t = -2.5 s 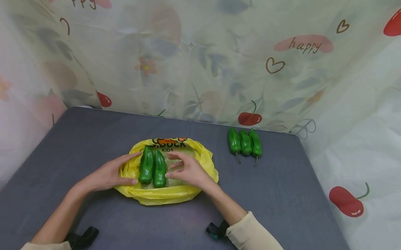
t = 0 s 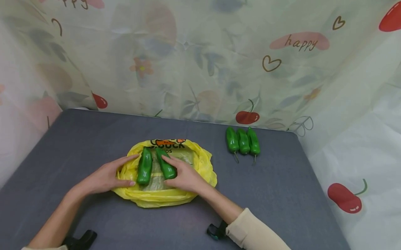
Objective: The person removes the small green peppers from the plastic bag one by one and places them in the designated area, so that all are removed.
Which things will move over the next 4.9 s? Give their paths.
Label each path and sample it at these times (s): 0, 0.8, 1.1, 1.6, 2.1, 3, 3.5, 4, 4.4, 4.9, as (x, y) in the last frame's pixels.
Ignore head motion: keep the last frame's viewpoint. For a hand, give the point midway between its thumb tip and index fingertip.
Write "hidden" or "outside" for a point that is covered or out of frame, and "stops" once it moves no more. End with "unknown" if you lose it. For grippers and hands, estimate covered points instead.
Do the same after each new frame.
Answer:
small green pepper: (167, 165) (183, 159) (190, 159) (201, 162) (214, 165) (236, 169) (246, 171) (245, 171) (242, 171) (242, 171)
right hand: (165, 166) (180, 162) (187, 162) (198, 163) (211, 166) (233, 169) (242, 171) (241, 171) (240, 171) (243, 169)

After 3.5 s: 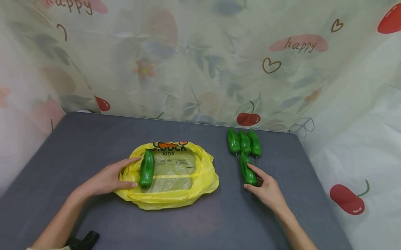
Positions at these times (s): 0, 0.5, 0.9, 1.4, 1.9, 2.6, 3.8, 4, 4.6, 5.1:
right hand: (244, 172) (243, 173) (242, 172) (245, 171) (244, 163) (219, 160) (180, 160) (176, 160) (162, 163) (156, 163)

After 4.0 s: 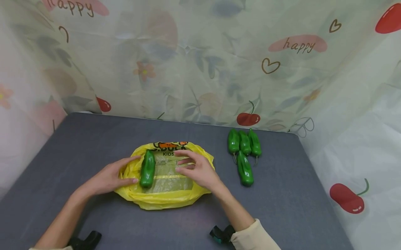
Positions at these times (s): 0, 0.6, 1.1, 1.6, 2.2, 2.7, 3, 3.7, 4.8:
small green pepper: (148, 169) (148, 169) (148, 169) (147, 170) (146, 170) (147, 170) (147, 169) (148, 167) (172, 155)
right hand: (176, 159) (163, 162) (157, 162) (150, 164) (146, 163) (144, 164) (144, 164) (147, 163) (171, 150)

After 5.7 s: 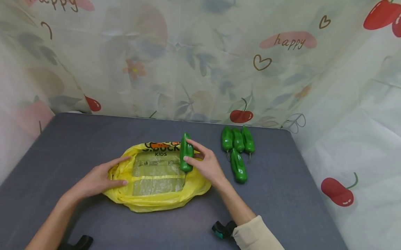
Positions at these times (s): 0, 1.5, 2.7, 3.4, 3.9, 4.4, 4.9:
small green pepper: (186, 154) (234, 154) (251, 164) (250, 167) (251, 167) (253, 169) (254, 169)
right hand: (185, 148) (232, 150) (249, 159) (247, 161) (248, 161) (250, 163) (250, 159)

